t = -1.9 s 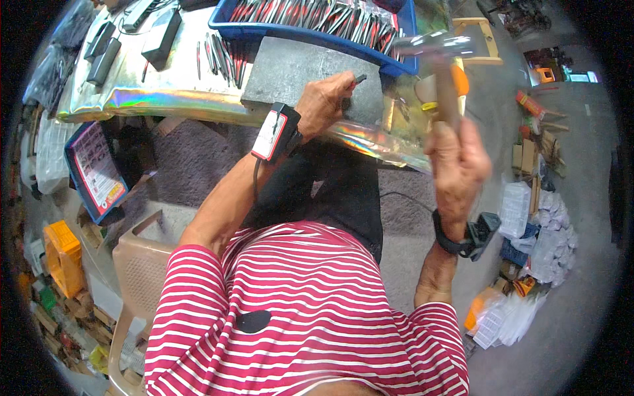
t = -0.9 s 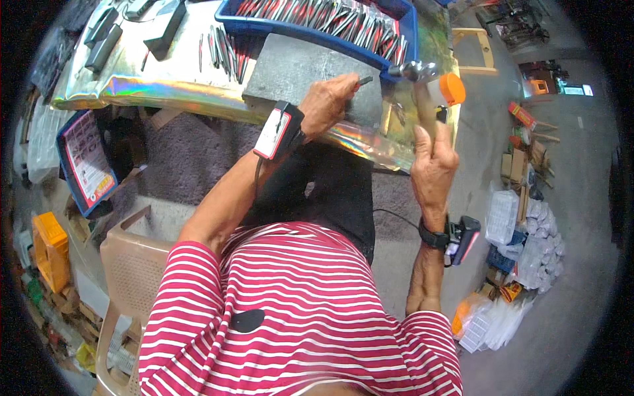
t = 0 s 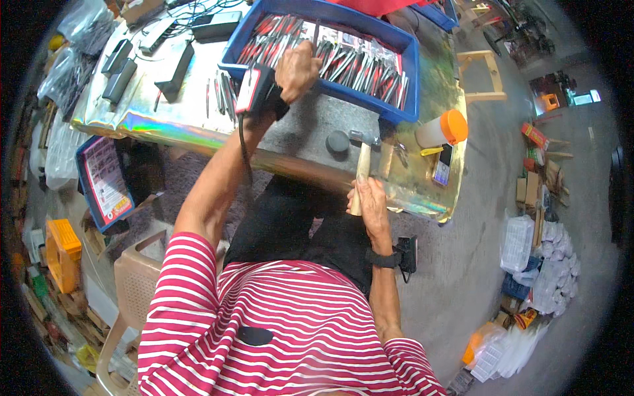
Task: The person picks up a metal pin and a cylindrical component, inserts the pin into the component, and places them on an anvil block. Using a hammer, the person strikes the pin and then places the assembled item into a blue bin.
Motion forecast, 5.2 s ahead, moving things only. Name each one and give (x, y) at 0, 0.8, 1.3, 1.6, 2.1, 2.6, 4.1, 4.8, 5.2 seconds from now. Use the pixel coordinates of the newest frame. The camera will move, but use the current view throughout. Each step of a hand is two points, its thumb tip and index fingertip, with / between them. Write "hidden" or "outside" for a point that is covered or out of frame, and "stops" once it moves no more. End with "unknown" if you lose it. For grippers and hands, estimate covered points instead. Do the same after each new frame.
red and black pen-shaped tool: hidden hidden hidden hidden hidden (204, 104) (256, 148) (263, 152) (271, 151)
left hand: (318, 58)/(311, 52) (310, 53)/(307, 45) (198, 109)/(198, 103) (205, 108)/(203, 103) (206, 100)/(200, 90) (208, 111)/(214, 105) (265, 156)/(270, 150) (272, 160)/(278, 156) (282, 163)/(288, 158)
right hand: (361, 177)/(355, 185) (409, 167)/(409, 167) (410, 165)/(413, 164) (412, 162)/(415, 162) (415, 164)/(415, 166) (413, 164)/(411, 163) (414, 165)/(412, 165) (418, 170)/(417, 172) (422, 172)/(420, 172)

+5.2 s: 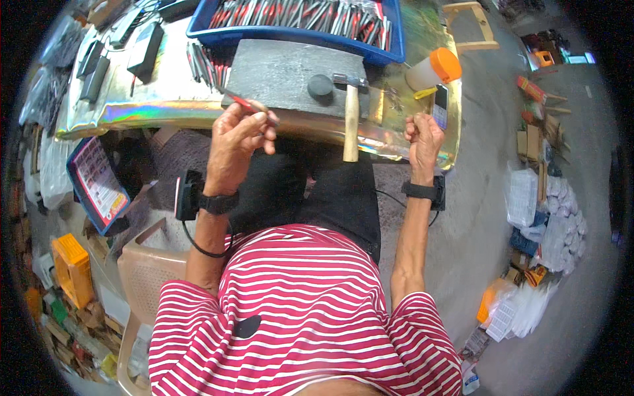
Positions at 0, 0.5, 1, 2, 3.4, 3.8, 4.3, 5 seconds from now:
red and black pen-shaped tool: (247, 104) (276, 97) (282, 103) (284, 108) (278, 108) stops
left hand: (261, 114)/(267, 109) (291, 109)/(296, 102) (295, 111)/(303, 106) (295, 114)/(303, 113) (296, 120)/(298, 115) (294, 120)/(298, 117) (293, 118)/(295, 115) (290, 114)/(294, 115)
right hand: (417, 116)/(416, 116) (350, 116)/(348, 116) (323, 126)/(321, 118) (321, 127)/(322, 121) unknown

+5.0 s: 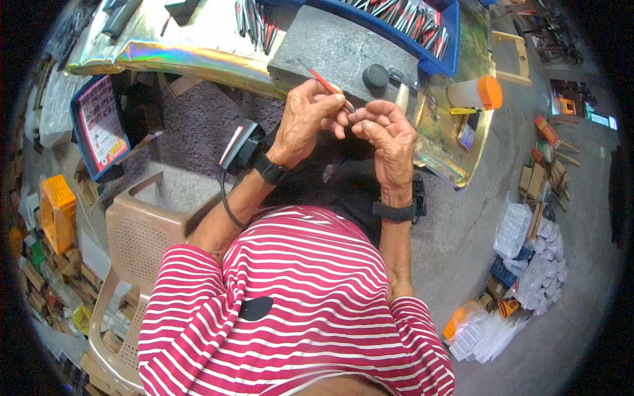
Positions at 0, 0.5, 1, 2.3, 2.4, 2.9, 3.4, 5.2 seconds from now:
red and black pen-shaped tool: (327, 85) (320, 66) (249, 62) (241, 72) (245, 69) (277, 64) (303, 70) (344, 78)
small metal pin: hidden hidden hidden hidden hidden (412, 142) (430, 141) hidden
left hand: (342, 96)/(344, 98) (335, 75)/(335, 72) (264, 64)/(266, 62) (253, 76)/(257, 71) (256, 74)/(261, 69) (291, 71)/(292, 67) (318, 80)/(319, 78) (356, 89)/(360, 88)
right hand: (367, 120)/(370, 108) (372, 103)/(374, 91) (372, 112)/(369, 102) (419, 134)/(412, 123) (420, 134)/(413, 123) (425, 137)/(418, 126) (439, 138)/(436, 131) (439, 125)/(439, 125)

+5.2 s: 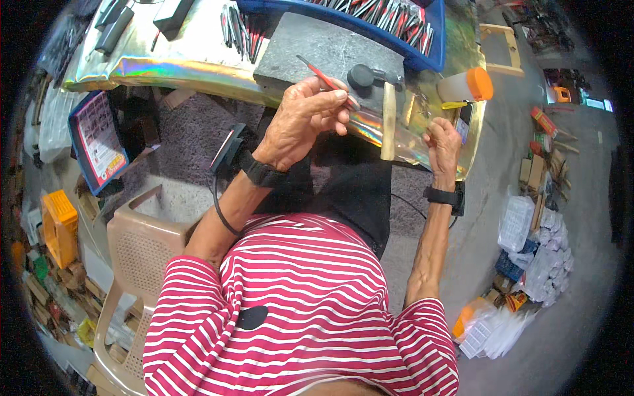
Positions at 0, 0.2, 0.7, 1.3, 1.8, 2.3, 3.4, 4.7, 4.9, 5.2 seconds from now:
wooden-handled hammer: (389, 109) (389, 109) (389, 109) (389, 109) (389, 109) (389, 109) (390, 108) (569, 163) (446, 88) (519, 130)
red and black pen-shaped tool: (328, 81) (333, 83) (334, 88) (337, 85) (343, 72) (355, 57) (363, 58) (384, 75) (381, 73) (386, 74)
left hand: (341, 90)/(346, 90) (345, 92)/(350, 92) (342, 91)/(351, 94) (351, 92)/(357, 96) (364, 90)/(366, 87) (364, 71)/(367, 70) (364, 73)/(364, 70) (373, 81)/(376, 74) stops
right hand: (431, 122)/(431, 122) (418, 119)/(420, 115) (374, 115)/(372, 106) (375, 113)/(375, 107) (372, 105)/(374, 98) (372, 97)/(375, 88) (388, 121)/(379, 127) (489, 147)/(490, 132) (446, 125)/(449, 122) (460, 141)/(469, 141)

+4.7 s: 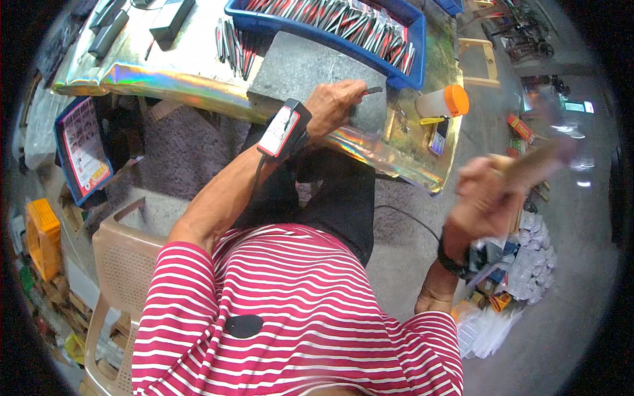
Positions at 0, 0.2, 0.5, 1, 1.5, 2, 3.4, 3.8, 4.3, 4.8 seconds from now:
wooden-handled hammer: (535, 165) (422, 107) (488, 141) (390, 120) (368, 122) stops
red and black pen-shaped tool: (365, 93) (361, 91) (366, 92) (363, 91) outside hidden hidden hidden hidden hidden
left hand: (355, 99)/(357, 93) (354, 100)/(354, 94) (355, 100)/(355, 93) (350, 99)/(356, 92) (305, 12)/(301, 12) (290, 8)/(283, 4) (211, 48)/(201, 48) (201, 56)/(191, 48) (187, 59)/(181, 48) (191, 59)/(184, 52)
right hand: (462, 157)/(462, 144) (423, 139)/(425, 136) (435, 153)/(444, 152) (387, 134)/(377, 144) (364, 133)/(351, 142) (360, 135)/(349, 145) (392, 148)/(383, 151) (411, 138)/(408, 137) (403, 129)/(404, 129) (411, 132)/(411, 137)

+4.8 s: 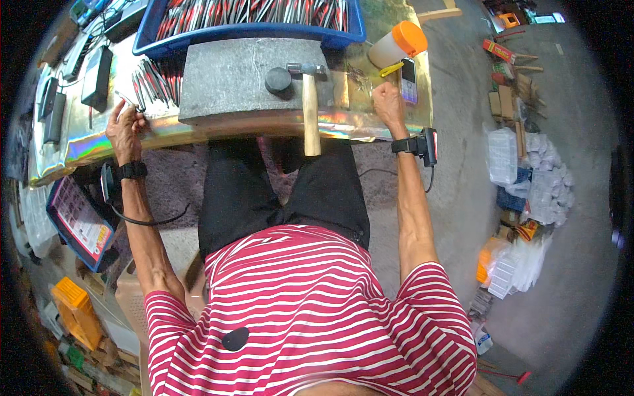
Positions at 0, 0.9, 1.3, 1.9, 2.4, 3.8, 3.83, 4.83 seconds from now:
red and black pen-shaped tool: (130, 104) (181, 101) (239, 103) (250, 109) (252, 114) (255, 61) stops
small metal pin: hidden (373, 93) (314, 95) (288, 109) (290, 109) hidden hidden hidden
left hand: (131, 105)/(125, 99) (190, 106)/(192, 95) (259, 110)/(257, 97) (259, 111)/(265, 103) (259, 110)/(267, 107) (275, 73)/(271, 69) stops
right hand: (379, 89)/(381, 94) (378, 94)/(376, 92) (324, 95)/(319, 94) (297, 107)/(294, 106) (297, 106)/(295, 106) (333, 109)/(326, 96) (339, 111)/(332, 98) (323, 117)/(319, 113)

